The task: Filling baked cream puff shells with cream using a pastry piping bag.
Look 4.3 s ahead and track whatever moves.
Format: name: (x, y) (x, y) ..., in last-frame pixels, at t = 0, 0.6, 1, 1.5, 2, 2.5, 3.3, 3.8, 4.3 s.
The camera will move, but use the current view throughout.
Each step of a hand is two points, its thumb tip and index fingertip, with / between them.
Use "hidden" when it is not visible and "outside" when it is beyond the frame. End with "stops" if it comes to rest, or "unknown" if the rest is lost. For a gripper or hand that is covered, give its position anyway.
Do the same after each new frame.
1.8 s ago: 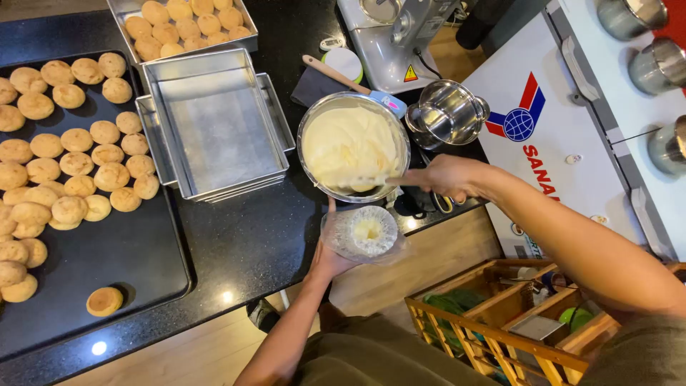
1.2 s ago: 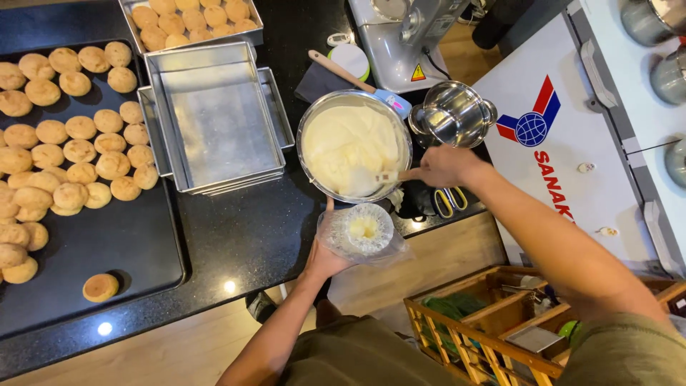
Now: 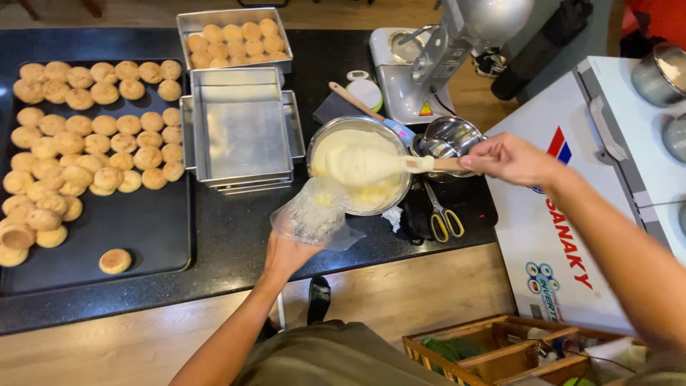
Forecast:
wooden-handled cream spatula: (418, 164) (330, 214) (340, 217) (355, 223) (402, 179) (382, 195) (412, 176) (331, 229) (332, 236)
clear plastic piping bag: (316, 212) (316, 232) (307, 228) (299, 233) (317, 247) (318, 240) (308, 218) (311, 243) (309, 245)
clear plastic cup: (312, 218) (310, 239) (305, 239) (296, 242) (313, 251) (315, 246) (304, 225) (307, 250) (304, 254)
left hand: (327, 235)/(308, 205) (327, 253)/(305, 220) (328, 267)/(306, 227) (310, 269)/(291, 235) (324, 266)/(314, 234) (329, 255)/(312, 229) (331, 238)/(306, 207) (326, 261)/(305, 225) (326, 258)/(301, 223)
right hand: (463, 163)/(466, 178) (345, 216)/(373, 196) (347, 235)/(353, 236) (401, 228)/(425, 201) (406, 177)/(441, 168) (400, 198)/(417, 213) (456, 170)/(460, 184) (359, 211)/(377, 198) (365, 238)/(390, 234)

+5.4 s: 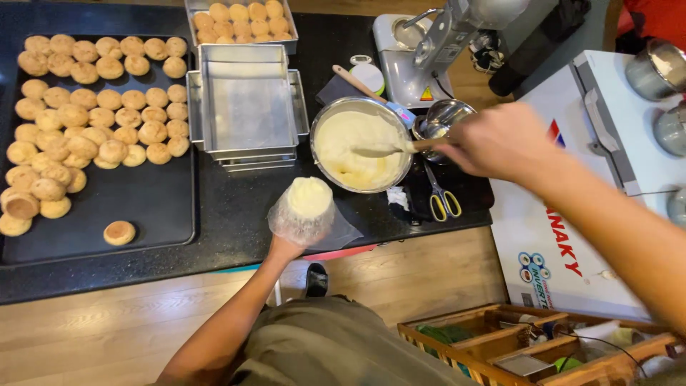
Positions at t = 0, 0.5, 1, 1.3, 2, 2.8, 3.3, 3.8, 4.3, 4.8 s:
wooden-handled cream spatula: (413, 147) (389, 176) (406, 161) (425, 143) (447, 152) (385, 177) (398, 190) stops
clear plastic piping bag: (308, 209) (319, 210) (312, 178) (337, 162) (312, 169) (308, 229) (310, 233) (311, 230) (315, 219) (309, 216)
clear plastic cup: (303, 217) (321, 210) (329, 180) (361, 167) (325, 178) (303, 226) (310, 225) stops
left hand: (330, 229)/(315, 203) (338, 224)/(326, 195) (349, 203)/(330, 167) (363, 192)/(338, 151) (347, 199)/(317, 162) (321, 240)/(308, 211) (264, 273)/(269, 252) (265, 231)/(278, 234) (262, 213)/(271, 208) (243, 216)/(248, 216)
right hand: (440, 152)/(469, 146) (399, 176)/(420, 187) (442, 174)/(445, 193) (475, 168)/(473, 178) (497, 170)/(517, 164) (390, 177)/(418, 187) (376, 242)/(360, 251) (349, 226)/(336, 223) (370, 201)/(351, 190) (381, 197)/(370, 193)

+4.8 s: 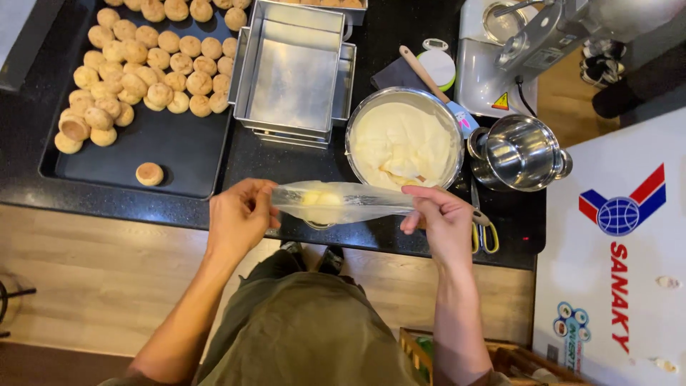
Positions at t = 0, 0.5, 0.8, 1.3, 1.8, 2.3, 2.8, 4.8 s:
clear plastic piping bag: (334, 202) (332, 199) (347, 203) (391, 163) (488, 105) (488, 98) (501, 97) hidden
clear plastic cup: (322, 212) (321, 215) (324, 220) (332, 203) stops
cream puff shell: (99, 118) (99, 118) (99, 118) (99, 118) hidden hidden hidden (117, 92)
left hand: (269, 188)/(275, 188) (321, 238)/(305, 175) (325, 210)/(324, 205) (360, 148)/(357, 139) (626, 84)/(603, 36) (602, 86)/(604, 66) (470, 135)/(489, 74) (175, 128)/(154, 116)
right hand: (417, 198)/(406, 191) (314, 243)/(349, 192) (305, 227)/(323, 192) (316, 222)/(352, 175) (468, 115)/(471, 81) (518, 23)/(488, 16) (533, 83)/(513, 59) unknown

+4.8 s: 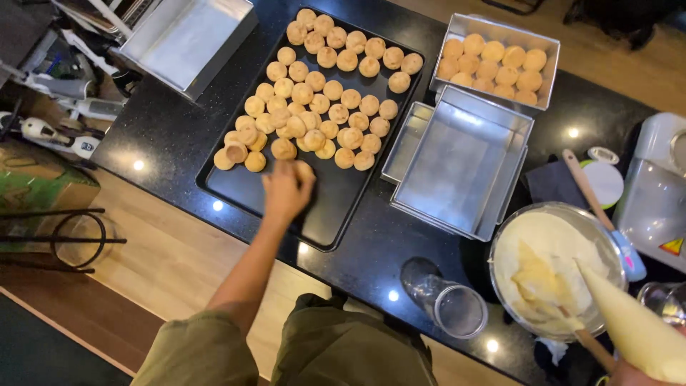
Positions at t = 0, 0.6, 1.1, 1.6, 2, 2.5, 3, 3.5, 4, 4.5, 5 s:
clear plastic piping bag: hidden (606, 320) (601, 306) (619, 312) (620, 311) (622, 311) (620, 309) (617, 307) (618, 310) (613, 313) (659, 352)
cream puff shell: (283, 150) (321, 187) (417, 168) (608, 258) (644, 277) (643, 283) (648, 287) (645, 286) (638, 286) (629, 294) (609, 341)
left hand: (309, 178)/(294, 162) (319, 189)/(314, 185) (399, 173)/(395, 170) (552, 231)/(559, 224) (574, 258)/(577, 234) (571, 272)/(575, 242) (570, 272)/(572, 242) (567, 270)/(568, 241) (559, 269)/(562, 239) (553, 272)/(553, 249) (526, 317)/(544, 303)

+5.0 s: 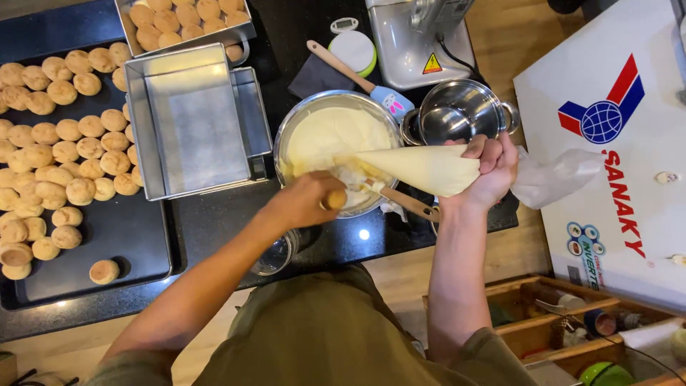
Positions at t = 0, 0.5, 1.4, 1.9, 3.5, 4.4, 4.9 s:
clear plastic piping bag: (427, 169) (440, 173) (435, 150) (421, 162) (461, 148) (362, 168) (368, 172)
cream puff shell: (334, 198) (274, 135) (204, 79) (196, 72) stops
cream puff shell: (80, 191) (80, 191) (80, 191) (80, 191) (101, 178) (273, 144) (281, 157)
left hand: (334, 211)/(341, 189) (285, 148)/(276, 128) (210, 88)/(192, 78) (152, 188)/(135, 175) (92, 179)/(80, 177) (245, 152)/(250, 129) (272, 173)/(266, 139)
right hand: (510, 136)/(488, 169) (516, 142)/(499, 170) (485, 129)/(478, 137) (482, 139)/(473, 161) (552, 143)/(529, 143) (436, 134)/(425, 174) (436, 125)/(426, 167)

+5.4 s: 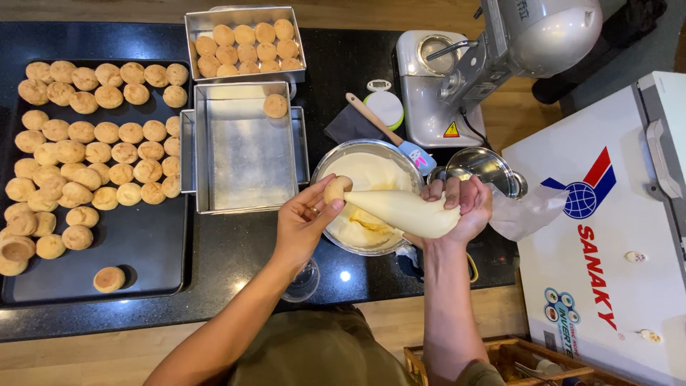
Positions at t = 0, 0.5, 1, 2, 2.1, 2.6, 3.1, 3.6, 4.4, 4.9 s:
clear plastic piping bag: (409, 211) (412, 215) (417, 217) (451, 230) (452, 231) (450, 232) (454, 232) (454, 231) (463, 251) (464, 231)
cream puff shell: (337, 190) (336, 191) (352, 196) (367, 228) (370, 232) (371, 237) (367, 239) (352, 212) (242, 112) (243, 97)
left hand: (340, 204)/(336, 175) (337, 208)/(331, 178) (350, 206)/(349, 187) (363, 236)/(366, 215) (363, 243)/(368, 223) (357, 250)/(372, 229) (353, 254)/(369, 234) (347, 209)/(348, 205) (255, 108)/(231, 110) (166, 138)/(158, 133)
right hand: (477, 178)/(464, 211) (481, 181)/(467, 214) (483, 194)/(472, 218) (525, 213)/(504, 239) (524, 213)/(504, 240) (523, 216)/(502, 242) (526, 217)/(507, 243) (524, 217)/(506, 241) (532, 234)/(519, 257) (526, 227)/(514, 245)

